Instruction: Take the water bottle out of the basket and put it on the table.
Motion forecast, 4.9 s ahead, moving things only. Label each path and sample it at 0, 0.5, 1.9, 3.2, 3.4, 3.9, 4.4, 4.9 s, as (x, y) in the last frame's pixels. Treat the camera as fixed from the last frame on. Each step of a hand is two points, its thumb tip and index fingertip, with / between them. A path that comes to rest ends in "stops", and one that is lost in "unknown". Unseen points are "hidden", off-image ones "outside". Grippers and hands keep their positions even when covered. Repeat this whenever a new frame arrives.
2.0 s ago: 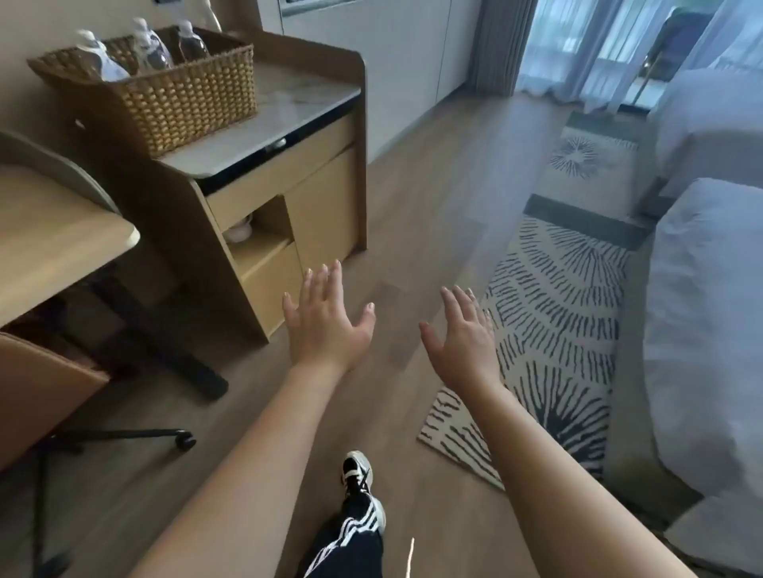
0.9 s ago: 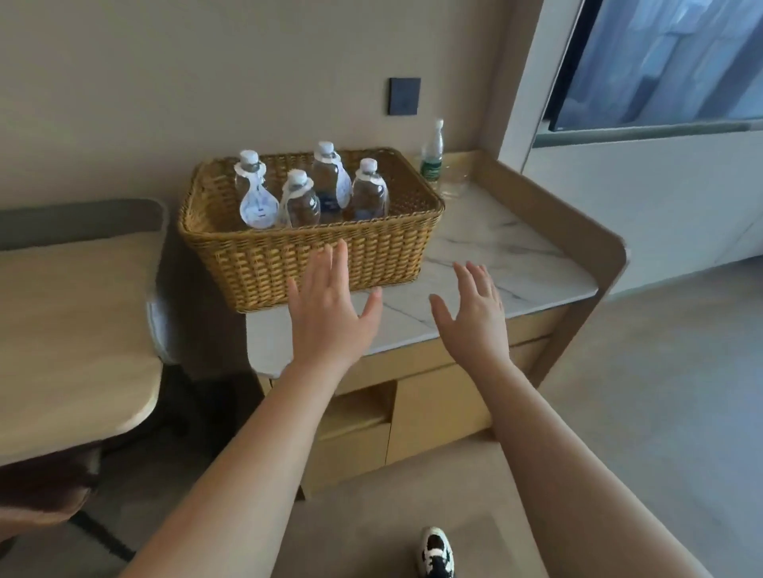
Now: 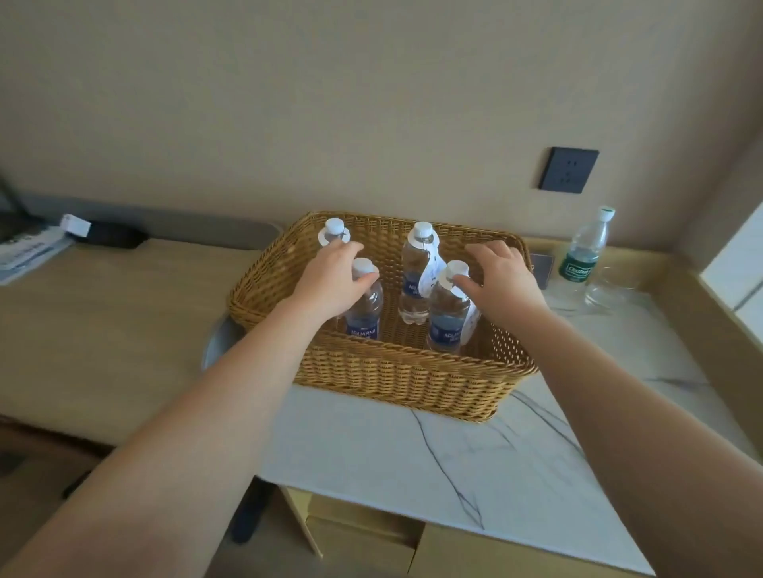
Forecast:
clear water bottle with blue label: (364, 305) (362, 308) (613, 310) (604, 304) stops
clear water bottle with blue label: (448, 313) (447, 312) (669, 313) (650, 303) stops
clear water bottle with blue label: (334, 238) (334, 238) (334, 238) (334, 238) (334, 238) (334, 238) (342, 261) (463, 196)
clear water bottle with blue label: (417, 274) (417, 274) (417, 274) (417, 274) (417, 274) (417, 274) (421, 262) (561, 194)
white paper bottle neck tag: (470, 315) (468, 323) (703, 327) (683, 306) stops
white paper bottle neck tag: (327, 237) (327, 237) (327, 237) (327, 237) (327, 237) (327, 237) (341, 268) (468, 202)
white paper bottle neck tag: (430, 272) (430, 272) (430, 272) (430, 272) (430, 272) (430, 272) (436, 272) (596, 200)
left hand: (376, 270)/(361, 244) (377, 275)/(363, 271) (650, 278)/(630, 272) (491, 243)/(467, 220) (407, 238)/(384, 217) (341, 232)/(322, 218) (354, 228)/(338, 226) (501, 137)/(465, 138)
right hand: (455, 272)/(470, 242) (444, 270)/(463, 272) (680, 273)/(715, 283) (547, 247)/(546, 235) (471, 241)/(474, 229) (409, 230)/(422, 219) (423, 219)/(437, 222) (590, 103)/(603, 115)

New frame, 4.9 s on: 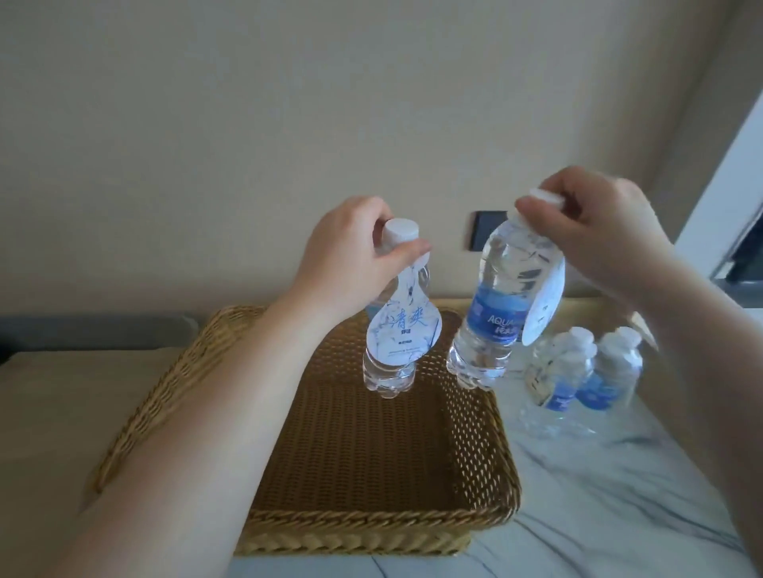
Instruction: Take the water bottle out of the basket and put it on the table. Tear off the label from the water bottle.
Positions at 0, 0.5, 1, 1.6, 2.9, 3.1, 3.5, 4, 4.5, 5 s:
clear water bottle with blue label: (396, 310) (624, 369) (599, 445) (580, 457) (573, 443) stops
clear water bottle with blue label: (505, 296) (710, 396) (644, 437) (630, 444) (644, 438) (640, 429) (635, 435) (655, 444) (688, 458) (688, 458)
white paper bottle neck tag: (403, 323) (662, 390) (628, 467) (610, 486) (658, 497) stops
white paper bottle neck tag: (544, 298) outside (735, 463) (724, 475) outside outside outside outside outside outside
left hand: (428, 242)/(387, 242) (663, 299)/(613, 300) (630, 402)/(593, 396) (607, 416)/(567, 396) (676, 457)/(640, 408) (683, 450)/(630, 397) (668, 444)/(620, 410) (685, 448)/(637, 416) (709, 468)/(657, 406) (611, 455)/(571, 411)
right hand: (519, 199)/(533, 208) (725, 319)/(737, 320) (658, 388)/(670, 386) (645, 405)/(642, 385) (732, 433)/(741, 444) (716, 486)/(722, 494) (700, 549)/(697, 523) (719, 559)/(711, 525) (720, 540)/(714, 514) (613, 479)/(599, 426)

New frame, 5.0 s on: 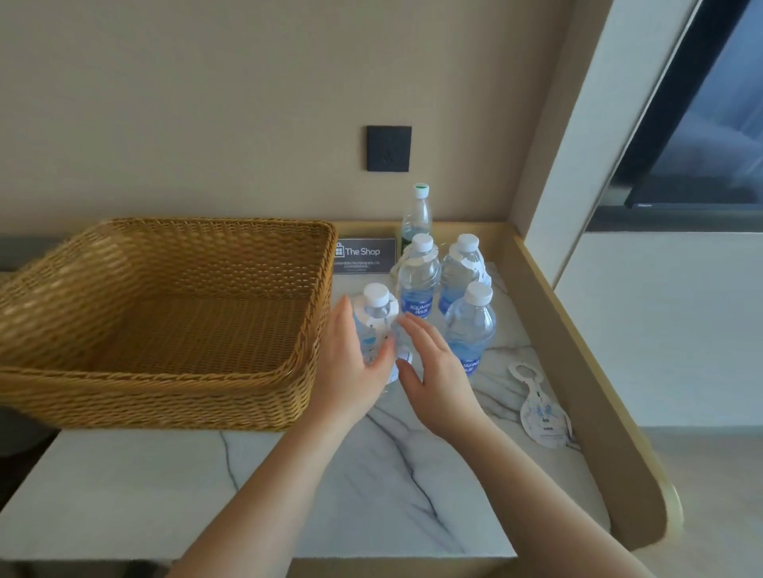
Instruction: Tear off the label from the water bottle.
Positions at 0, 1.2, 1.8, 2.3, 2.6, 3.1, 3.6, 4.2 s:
clear water bottle with blue label: (376, 331) (378, 347) (394, 340) (395, 342) (396, 342) (395, 339) (402, 324) (402, 324)
white paper bottle neck tag: (482, 273) (482, 273) (482, 273) (482, 273) (482, 273) (482, 273) (491, 265) (488, 234)
white paper bottle neck tag: (392, 358) (424, 303) (536, 400) (541, 406) (538, 399) (543, 393) stops
left hand: (394, 336)/(369, 299) (393, 341)/(365, 316) (408, 340)/(380, 318) (405, 344)/(375, 319) (405, 341)/(375, 320) (403, 345)/(375, 319) (442, 282)/(421, 252) (478, 319)/(485, 284)
right hand: (399, 357)/(398, 314) (446, 312)/(442, 307) (554, 402)/(550, 396) (501, 436)/(513, 408) (502, 431)/(515, 406) (475, 290)/(494, 265) (467, 282)/(493, 256) (468, 256)/(489, 236)

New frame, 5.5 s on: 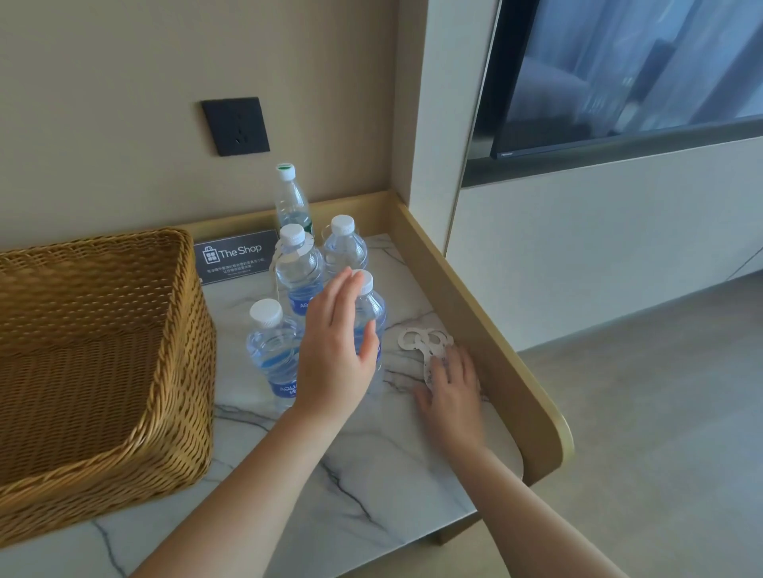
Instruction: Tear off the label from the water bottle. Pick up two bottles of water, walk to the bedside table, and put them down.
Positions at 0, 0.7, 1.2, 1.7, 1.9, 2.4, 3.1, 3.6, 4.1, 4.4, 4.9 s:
white paper bottle neck tag: (279, 260) (279, 260) (280, 264) (276, 261) (274, 255) (303, 171) (444, 370) stops
white paper bottle neck tag: (434, 361) (448, 373) stops
left hand: (364, 319)/(358, 276) (350, 286)/(334, 234) (302, 287)/(268, 245) (300, 275)/(279, 258) (299, 262)/(277, 250) (339, 185)/(296, 202) (430, 373)/(431, 360) (456, 397)/(440, 362) (419, 382)/(413, 365) (297, 364)/(261, 340) (324, 343)/(272, 309)
right hand: (417, 387)/(434, 365) (405, 304)/(403, 285) (345, 229)/(330, 220) (349, 234)/(330, 217) (349, 236)/(329, 217) (374, 225)/(354, 201) (495, 320)/(484, 294) (491, 337)/(480, 312) (447, 344)/(436, 314) (380, 340)/(391, 304) (321, 332)/(356, 269)

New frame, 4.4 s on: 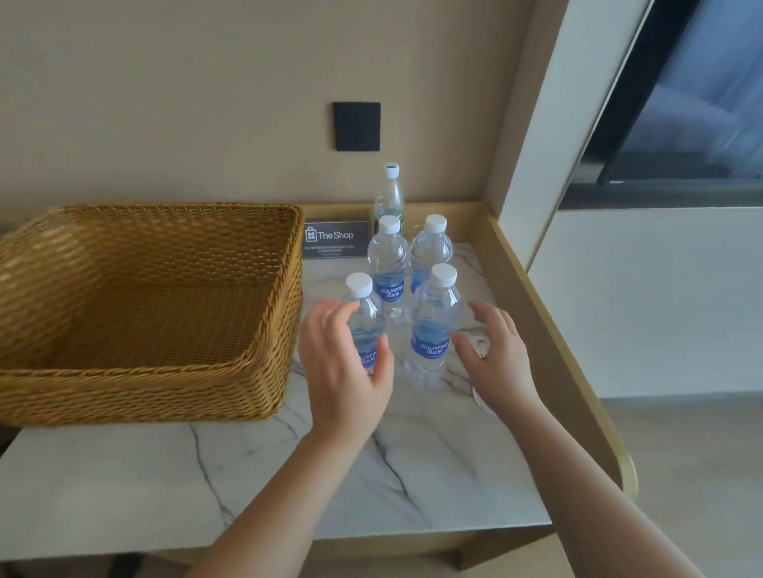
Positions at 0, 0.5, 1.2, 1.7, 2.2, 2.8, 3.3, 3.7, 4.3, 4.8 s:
clear water bottle with blue label: (364, 325) (365, 323) (358, 355) (427, 451) outside hidden hidden hidden hidden hidden
clear water bottle with blue label: (434, 323) (432, 319) (425, 375) (493, 525) outside hidden hidden hidden hidden hidden
left hand: (378, 332)/(354, 304) (401, 323)/(362, 284) (388, 362)/(360, 325) (463, 489)/(447, 422) outside unknown
right hand: (451, 333)/(468, 303) (400, 313)/(443, 264) (396, 363)/(438, 342) (461, 486)/(538, 484) unknown

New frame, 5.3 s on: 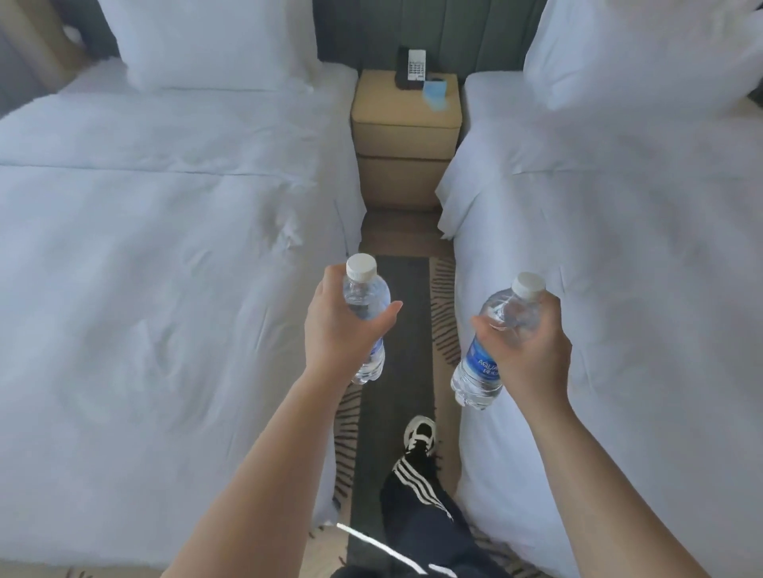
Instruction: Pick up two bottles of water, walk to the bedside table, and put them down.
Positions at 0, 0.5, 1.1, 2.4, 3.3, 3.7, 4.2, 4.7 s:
clear water bottle with blue label: (366, 318) (394, 144) (375, 59) (388, 4) (370, 40) (369, 43) stops
clear water bottle with blue label: (497, 341) (471, 156) (423, 69) (416, 2) (384, 38) stops
left hand: (399, 304)/(359, 276) (415, 131)/(387, 119) (390, 43)/(371, 37) outside (378, 35)/(369, 31) (377, 39)/(368, 34) (376, 34)/(363, 28) (401, 16)/(395, 10)
right hand: (477, 317)/(518, 288) (453, 138)/(481, 121) (412, 53)/(431, 45) outside (377, 34)/(385, 30) (376, 38)/(385, 34) (386, 29)/(395, 30) (423, 19)/(432, 18)

